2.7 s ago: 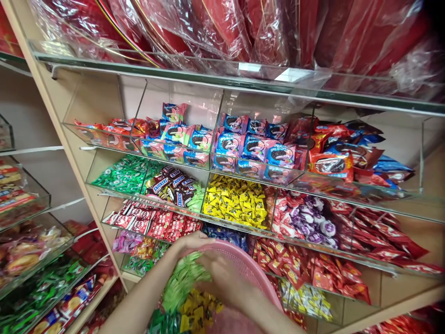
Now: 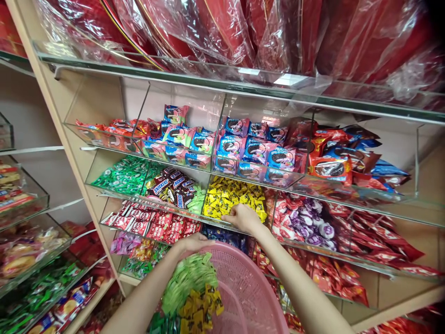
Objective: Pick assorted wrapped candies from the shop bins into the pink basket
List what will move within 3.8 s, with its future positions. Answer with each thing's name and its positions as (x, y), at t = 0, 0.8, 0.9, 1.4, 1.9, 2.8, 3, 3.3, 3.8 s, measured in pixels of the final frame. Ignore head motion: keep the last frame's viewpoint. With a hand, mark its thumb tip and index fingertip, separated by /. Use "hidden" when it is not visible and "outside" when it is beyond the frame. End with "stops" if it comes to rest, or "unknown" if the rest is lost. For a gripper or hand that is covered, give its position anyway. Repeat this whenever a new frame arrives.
pink plastic basket: (226, 297) (219, 308) (221, 306) (222, 300) (222, 300) (219, 328) (221, 330) (246, 322) hidden
yellow wrapped candy: hidden (209, 232) (199, 257) hidden hidden hidden hidden hidden hidden
left hand: (214, 242)/(209, 251) (215, 246)/(210, 251) (215, 245)/(210, 251) (215, 242)/(209, 251) (215, 243)/(210, 252) (211, 268)/(203, 281) (214, 270)/(202, 282) (230, 263)/(221, 276) unknown
right hand: (222, 216)/(232, 220) (210, 240)/(215, 240) (203, 265)/(208, 265) (202, 283)/(203, 272) (253, 235)/(251, 242) (281, 273)/(276, 266) (261, 227)/(261, 227) (259, 222)/(264, 228) (296, 304)/(296, 311)

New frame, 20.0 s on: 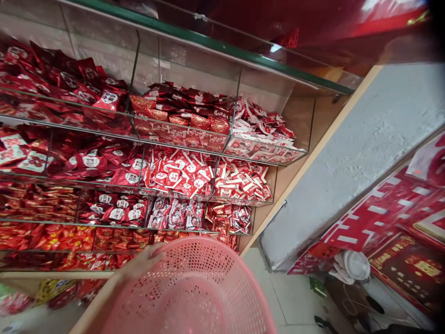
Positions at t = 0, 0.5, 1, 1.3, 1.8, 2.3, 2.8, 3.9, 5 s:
pink plastic basket: (191, 295) (193, 284) (191, 286) (190, 287) (188, 290) (193, 295) (199, 297) (208, 315) (218, 318)

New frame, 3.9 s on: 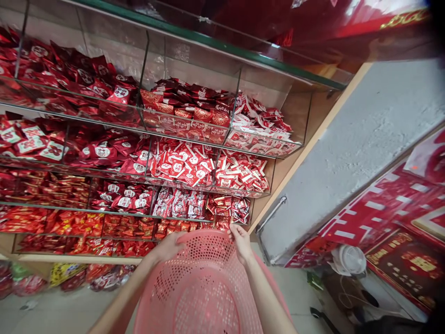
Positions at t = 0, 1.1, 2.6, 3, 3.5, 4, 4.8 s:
pink plastic basket: (207, 289) (216, 292) (202, 275) (203, 274) (201, 267) (200, 269) (207, 277)
left hand: (188, 246)/(194, 240) (191, 241)/(200, 233) (181, 240)/(187, 232) (182, 238)/(188, 231) (180, 240)/(188, 232) (178, 241)/(185, 233) (183, 239)/(190, 230)

